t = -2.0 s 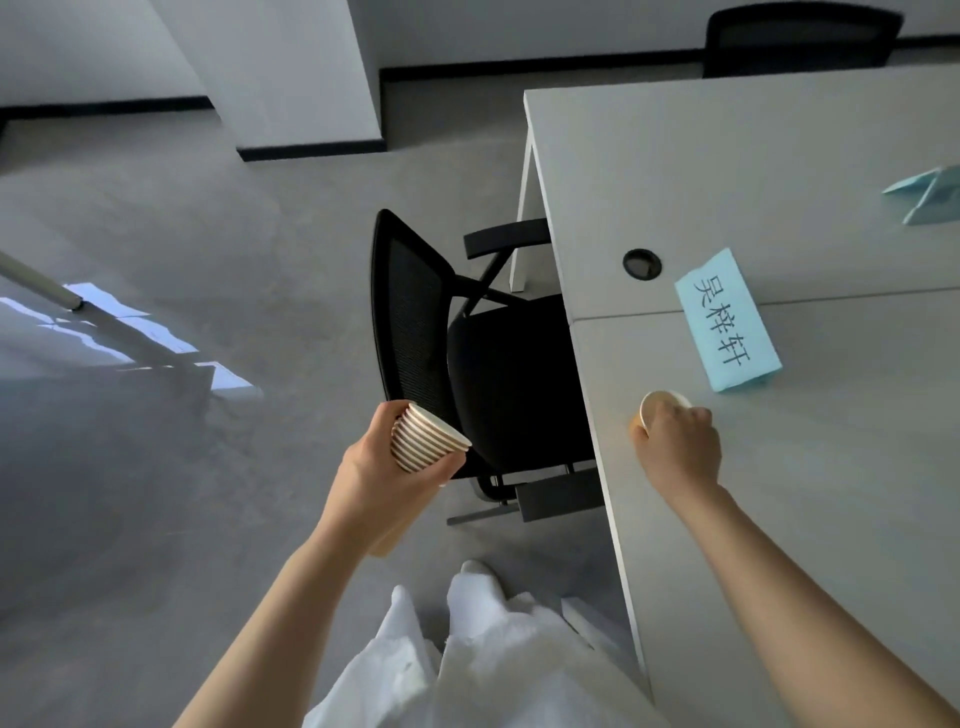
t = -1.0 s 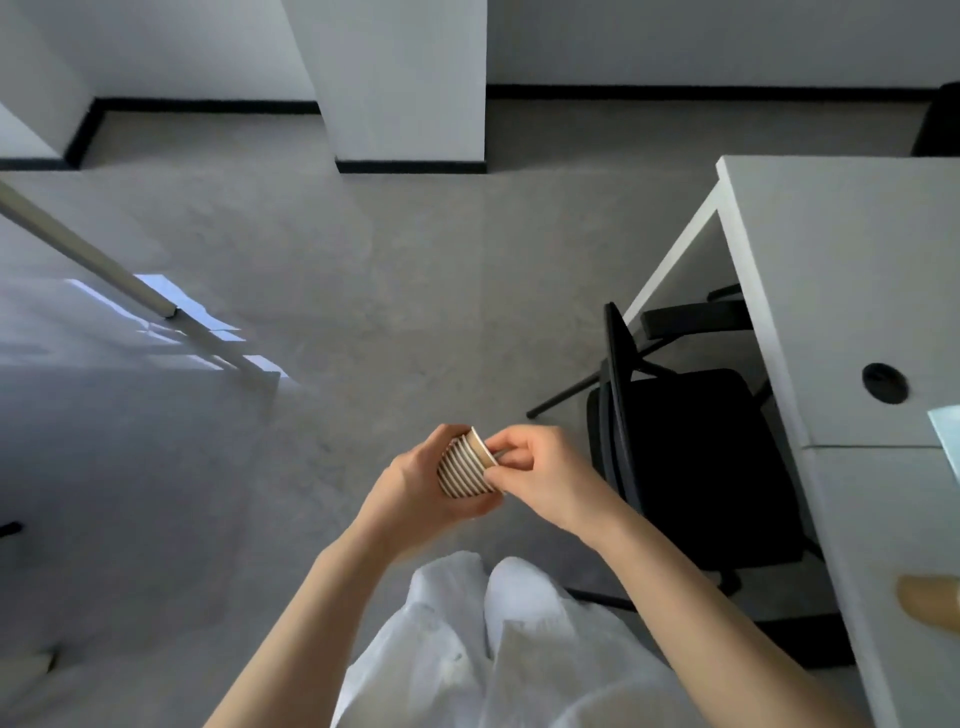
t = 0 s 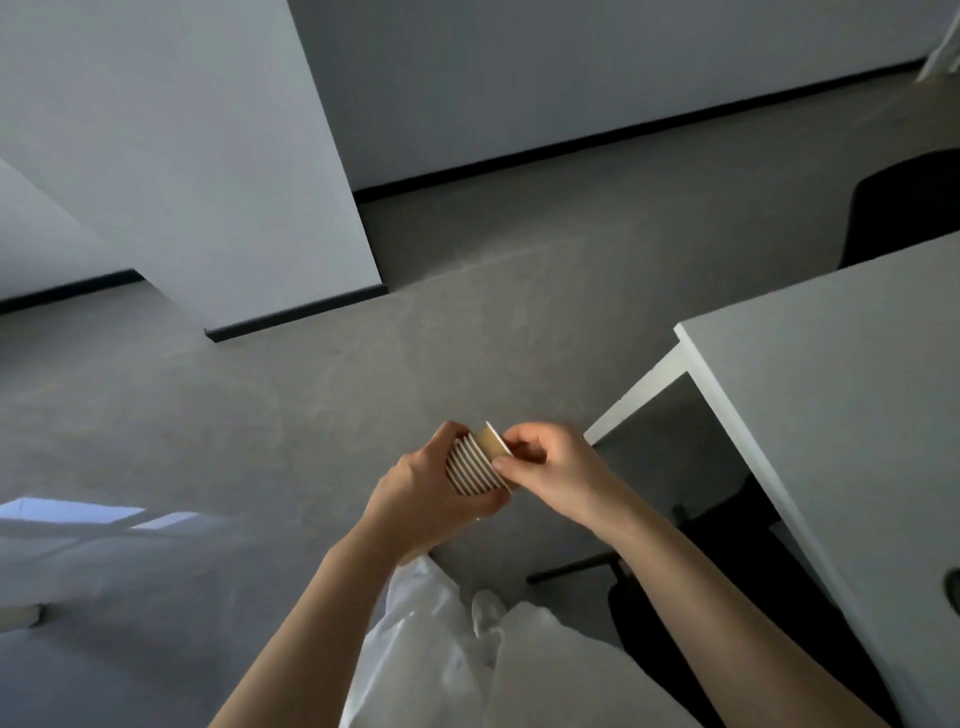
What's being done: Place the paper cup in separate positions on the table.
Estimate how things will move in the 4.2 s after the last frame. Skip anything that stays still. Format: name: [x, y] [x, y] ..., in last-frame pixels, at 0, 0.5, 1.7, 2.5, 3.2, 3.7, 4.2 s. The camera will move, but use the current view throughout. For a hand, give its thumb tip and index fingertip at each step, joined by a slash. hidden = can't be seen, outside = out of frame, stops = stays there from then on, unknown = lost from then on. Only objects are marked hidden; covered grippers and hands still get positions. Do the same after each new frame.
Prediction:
stack of brown paper cups: [454, 477] [444, 267] [752, 97] [930, 105] outside outside outside
brown paper cup: [497, 450] [489, 289] [810, 187] outside outside stops
left hand: [509, 496]/[472, 448] [476, 290]/[468, 255] [783, 102]/[781, 95] outside/[958, 112] outside outside outside
right hand: [497, 460]/[491, 453] [475, 255]/[479, 259] [844, 134]/[848, 138] outside outside outside outside

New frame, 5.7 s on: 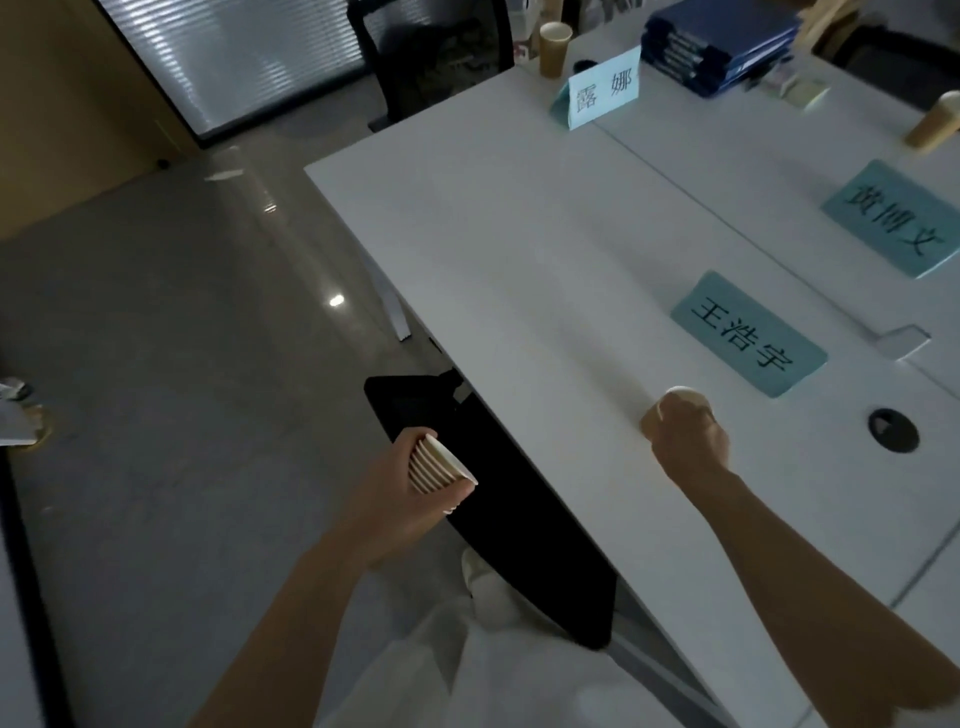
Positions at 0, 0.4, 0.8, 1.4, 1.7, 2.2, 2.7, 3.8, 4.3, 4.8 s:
stack of brown paper cups: [426, 483] [418, 433] [276, 347] [223, 201] [253, 109] [363, 63] [441, 76] [470, 148] stops
left hand: [470, 485]/[443, 440] [455, 419]/[437, 388] [294, 307]/[278, 293] [202, 138]/[182, 139] [220, 30]/[222, 65] [343, 5]/[346, 26] [440, 29]/[444, 37] [476, 125]/[487, 126] [463, 68]/[471, 69] [492, 101]/[506, 91]
right hand: [665, 425]/[672, 413] [617, 368]/[624, 360] [394, 308]/[392, 304] [200, 183]/[219, 180] [229, 87]/[258, 83] [349, 44]/[368, 43] [431, 56]/[450, 66] [456, 139]/[451, 138] [468, 41]/[480, 53] [534, 27]/[575, 38]

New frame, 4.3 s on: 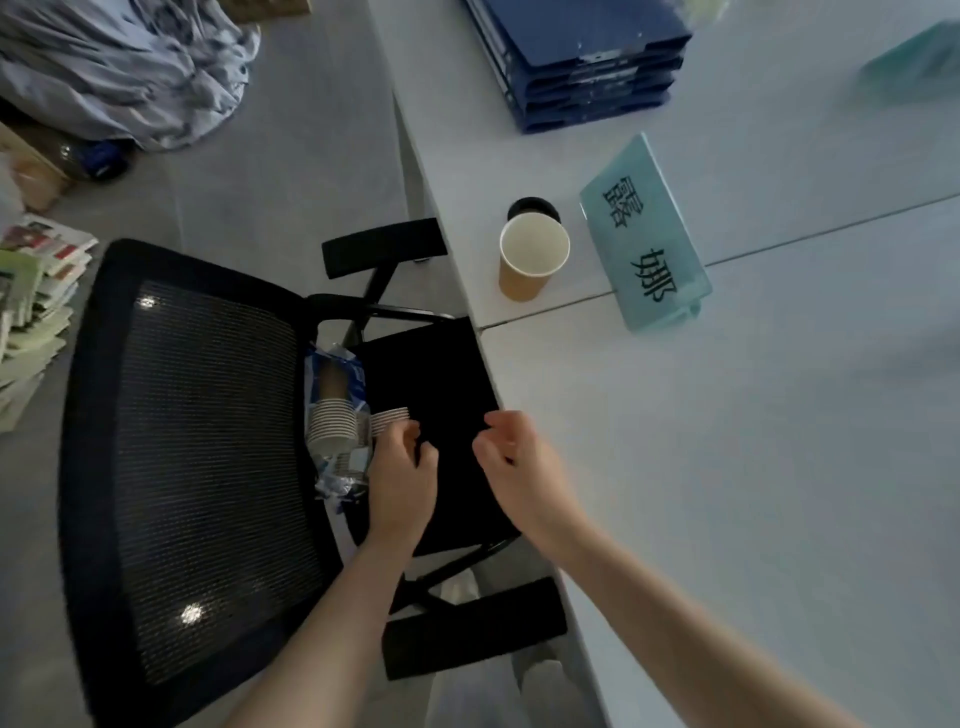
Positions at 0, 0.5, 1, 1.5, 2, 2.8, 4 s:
brown paper cup: [531, 255] [531, 255] [547, 254] [704, 346] [699, 335] [686, 341] [686, 341]
left hand: [425, 442]/[419, 423] [573, 423]/[536, 382] [595, 433]/[537, 380] [609, 459]/[555, 421] [636, 477]/[571, 433] [703, 594]/[702, 548] outside
right hand: [480, 436]/[486, 411] [518, 284]/[578, 225] [522, 287]/[561, 232] [680, 377]/[716, 328] [692, 373]/[722, 330] outside outside

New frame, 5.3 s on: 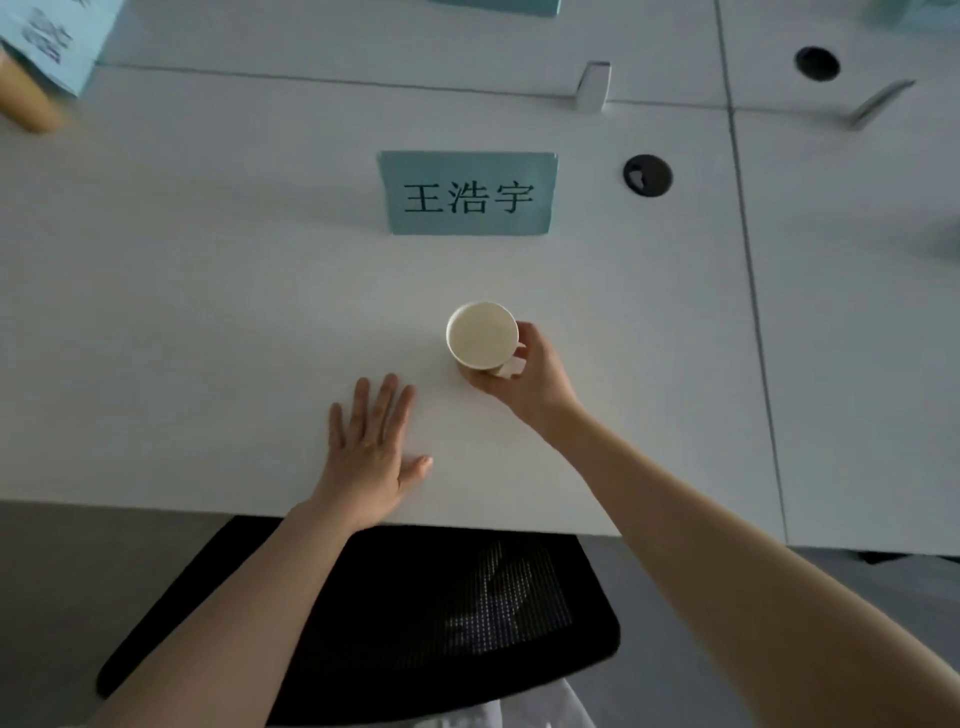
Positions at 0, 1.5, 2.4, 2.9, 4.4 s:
brown paper cup: [483, 338] [589, 200] [589, 200] hidden hidden
left hand: [425, 457]/[403, 394] [472, 379]/[452, 341] outside outside outside
right hand: [465, 376]/[498, 331] [684, 409]/[702, 372] outside outside outside

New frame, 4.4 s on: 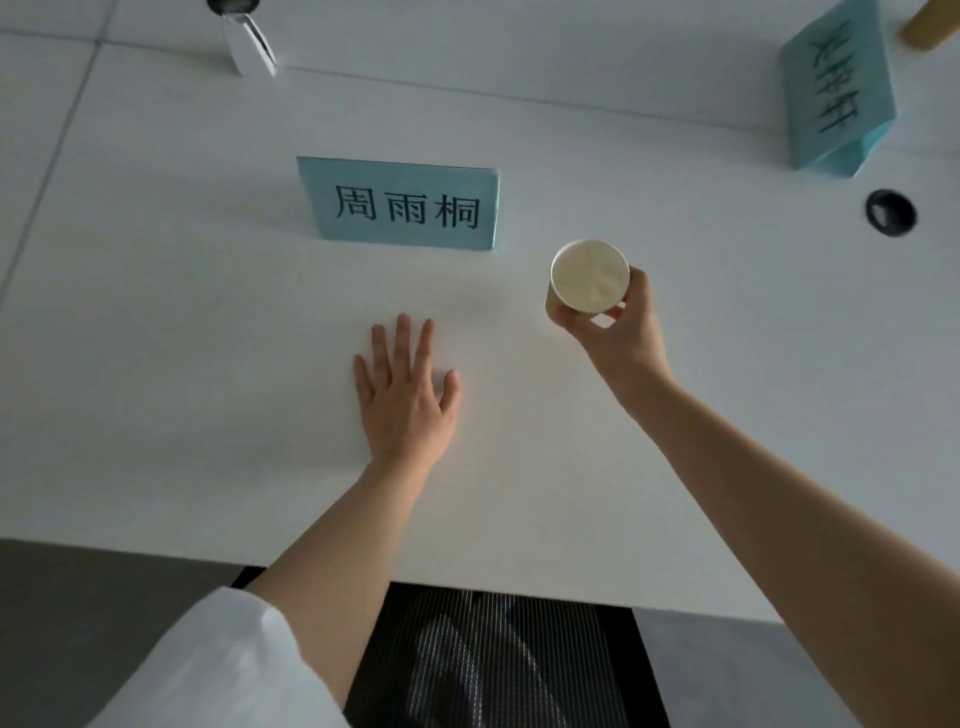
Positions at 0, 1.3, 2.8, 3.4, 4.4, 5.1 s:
brown paper cup: [586, 281] [543, 226] stops
left hand: [447, 374]/[424, 326] [496, 475]/[496, 440] outside outside outside outside/[950, 110]
right hand: [553, 304]/[602, 271] [701, 506]/[720, 473] outside outside outside outside

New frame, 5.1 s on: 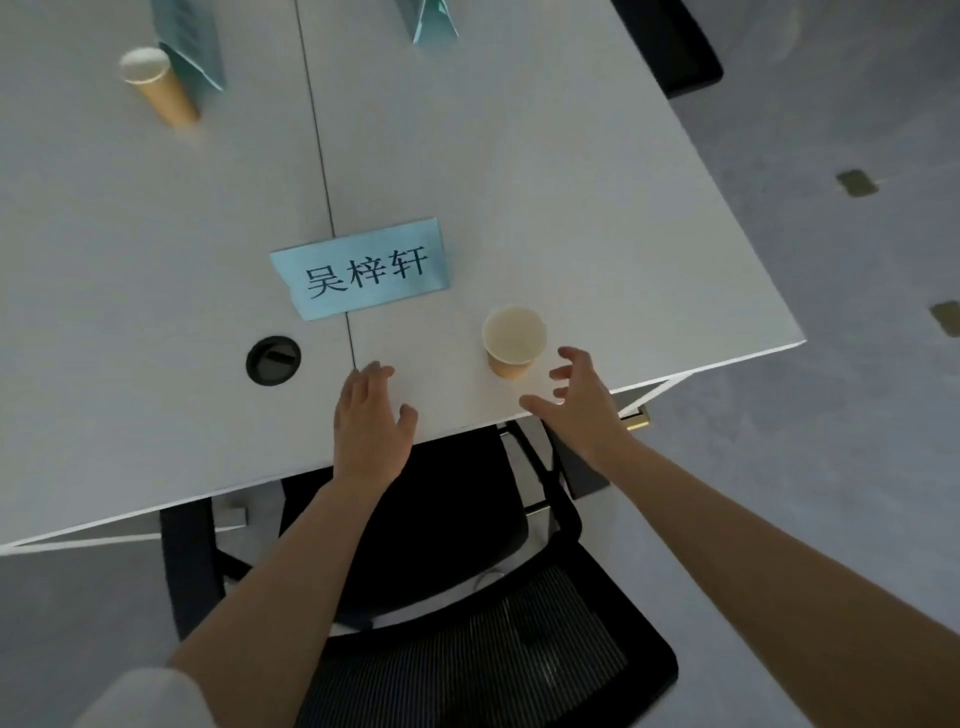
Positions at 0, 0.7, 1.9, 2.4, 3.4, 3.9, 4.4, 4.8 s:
brown paper cup: [513, 342] [490, 249] [479, 245] stops
left hand: [403, 406]/[388, 369] [437, 377]/[416, 337] [670, 461]/[647, 426] [937, 466]/[896, 433] [864, 121]/[854, 117] [813, 3]/outside outside outside
right hand: [520, 399]/[559, 353] [471, 277]/[508, 247] [842, 470]/[827, 450] outside outside outside outside outside

